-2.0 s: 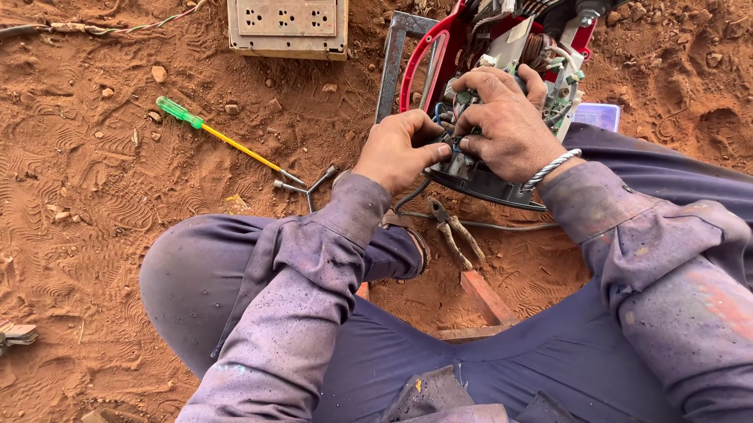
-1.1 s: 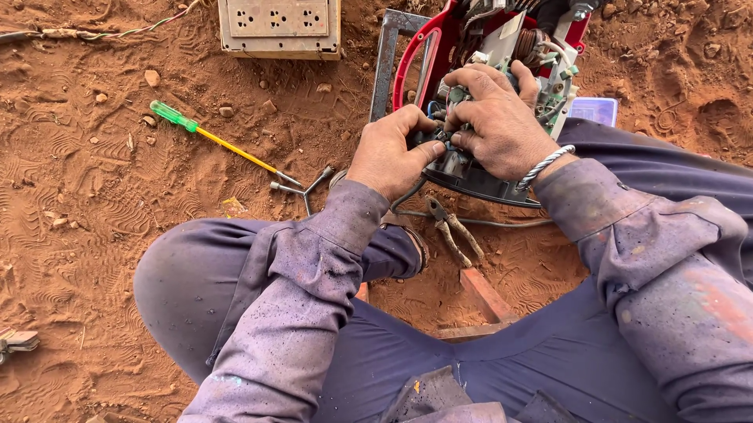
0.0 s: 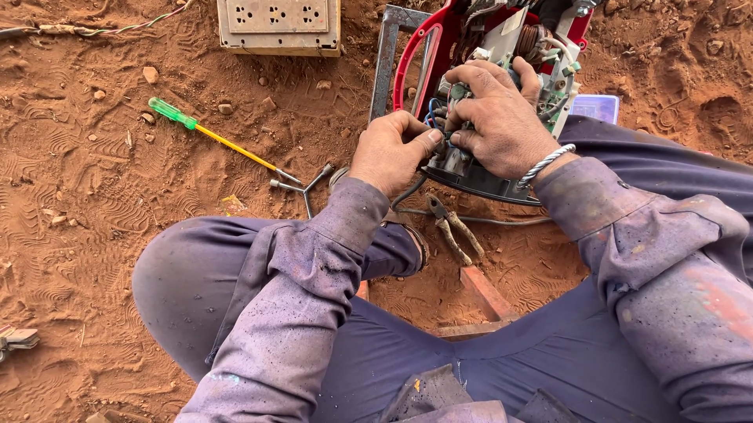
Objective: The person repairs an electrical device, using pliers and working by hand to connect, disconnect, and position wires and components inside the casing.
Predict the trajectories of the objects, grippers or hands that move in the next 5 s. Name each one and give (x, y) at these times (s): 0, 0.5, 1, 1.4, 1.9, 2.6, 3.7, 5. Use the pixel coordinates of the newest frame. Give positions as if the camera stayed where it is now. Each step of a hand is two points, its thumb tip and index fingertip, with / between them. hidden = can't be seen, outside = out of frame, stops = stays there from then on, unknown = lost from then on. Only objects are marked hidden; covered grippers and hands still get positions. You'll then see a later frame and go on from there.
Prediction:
left hand: (437, 136)/(430, 138) (440, 137)/(434, 131) (433, 125)/(433, 125) (435, 131)/(437, 126) (437, 132)/(435, 123) (439, 132)/(435, 122) (442, 138)/(437, 125) (433, 133)/(430, 118)

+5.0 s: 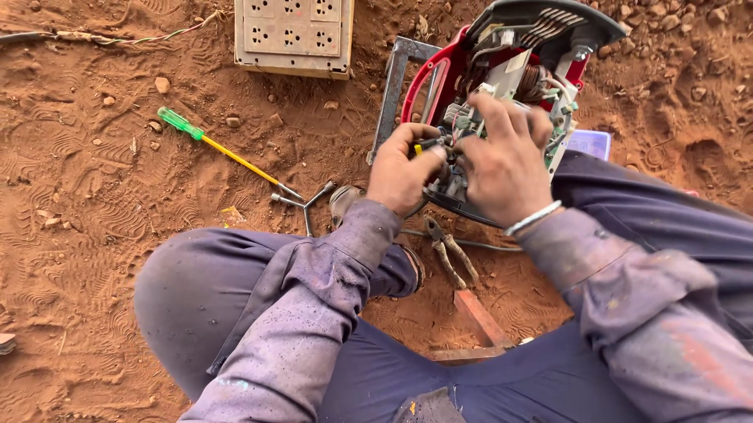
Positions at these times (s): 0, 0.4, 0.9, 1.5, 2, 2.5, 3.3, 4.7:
left hand: (441, 151)/(438, 137) (446, 167)/(446, 151) (439, 160)/(443, 150) (439, 163)/(439, 150) (442, 165)/(437, 152) (441, 166)/(443, 149) (436, 161)/(434, 155) (439, 158)/(429, 152)
right hand: (465, 157)/(462, 152) (462, 167)/(459, 154) (453, 163)/(457, 154) stops

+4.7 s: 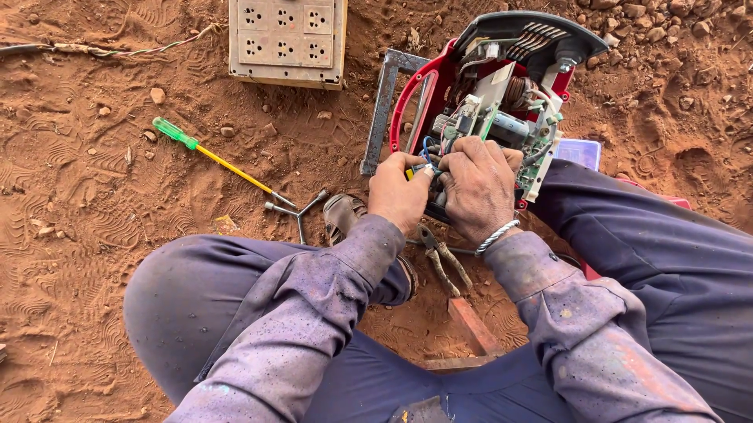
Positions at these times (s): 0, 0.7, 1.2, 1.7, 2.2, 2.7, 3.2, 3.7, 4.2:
left hand: (429, 170)/(419, 164) (426, 168)/(423, 162) (426, 169)/(420, 160) (428, 169)/(426, 164) (430, 173)/(425, 165) (433, 175)/(429, 166) (434, 175)/(437, 164) stops

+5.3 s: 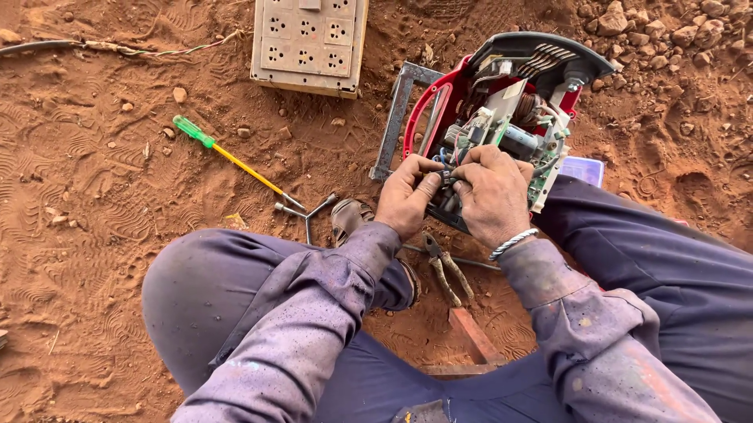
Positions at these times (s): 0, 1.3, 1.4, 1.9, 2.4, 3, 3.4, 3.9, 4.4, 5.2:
red and black electrical device with open casing: (502, 125) (501, 125) (499, 126) (502, 124) (493, 135) (494, 134) (488, 134) (491, 133) (492, 134) (501, 132)
left hand: (438, 175)/(443, 171) (435, 177)/(446, 168) (432, 173)/(443, 166) (446, 180)/(438, 163) (440, 184)/(432, 165) (446, 190)/(438, 167) (443, 192)/(440, 169) (445, 188)/(436, 171) (441, 184)/(436, 165) (436, 184)/(428, 177)
right hand: (456, 185)/(456, 176) (449, 186)/(455, 181) (450, 182)/(454, 177) (453, 180)/(455, 172) (447, 290)/(450, 285) (442, 295)/(446, 289) (435, 285)/(436, 280) (428, 284)/(431, 285) (427, 311)/(435, 315) (458, 187)/(458, 179)

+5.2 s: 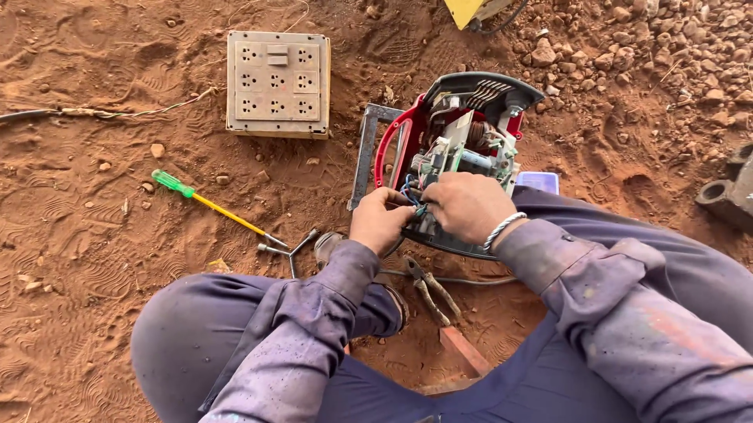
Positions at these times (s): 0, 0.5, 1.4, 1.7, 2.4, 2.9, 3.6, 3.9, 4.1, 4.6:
left hand: (412, 209)/(405, 204) (419, 206)/(415, 203) (420, 207)/(418, 204) (421, 203)/(417, 203) (423, 204)/(418, 202) (424, 213)/(416, 212) (432, 211)/(422, 207) (422, 210)/(413, 203) (423, 212)/(412, 202) (424, 217)/(418, 204)

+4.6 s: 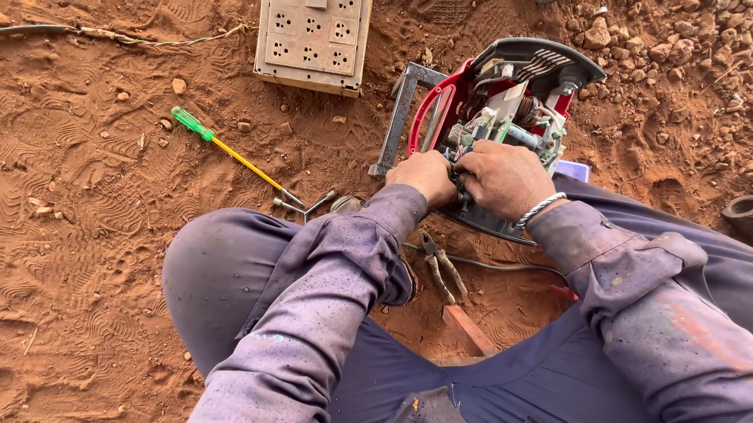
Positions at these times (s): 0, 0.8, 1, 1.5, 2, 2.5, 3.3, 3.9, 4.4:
red and black electrical device with open casing: (504, 129) (505, 128) (505, 127) (505, 126) (507, 124) (529, 134) (525, 122) (514, 128) (510, 128)
left hand: (453, 191)/(446, 178) (453, 194)/(446, 182) (448, 173)/(437, 170) (445, 173)/(441, 170) (441, 179)/(442, 171) (437, 203)/(435, 198) (456, 195)/(435, 183) (433, 215)/(439, 181) (440, 213)/(442, 184)
right hand: (466, 180)/(462, 170) (466, 180)/(465, 171) (466, 181)/(467, 171) (467, 187)/(464, 172) (474, 178)/(472, 175) (477, 184)/(481, 173) (479, 173)/(482, 162) (466, 182)/(470, 173) (461, 182)/(466, 176)

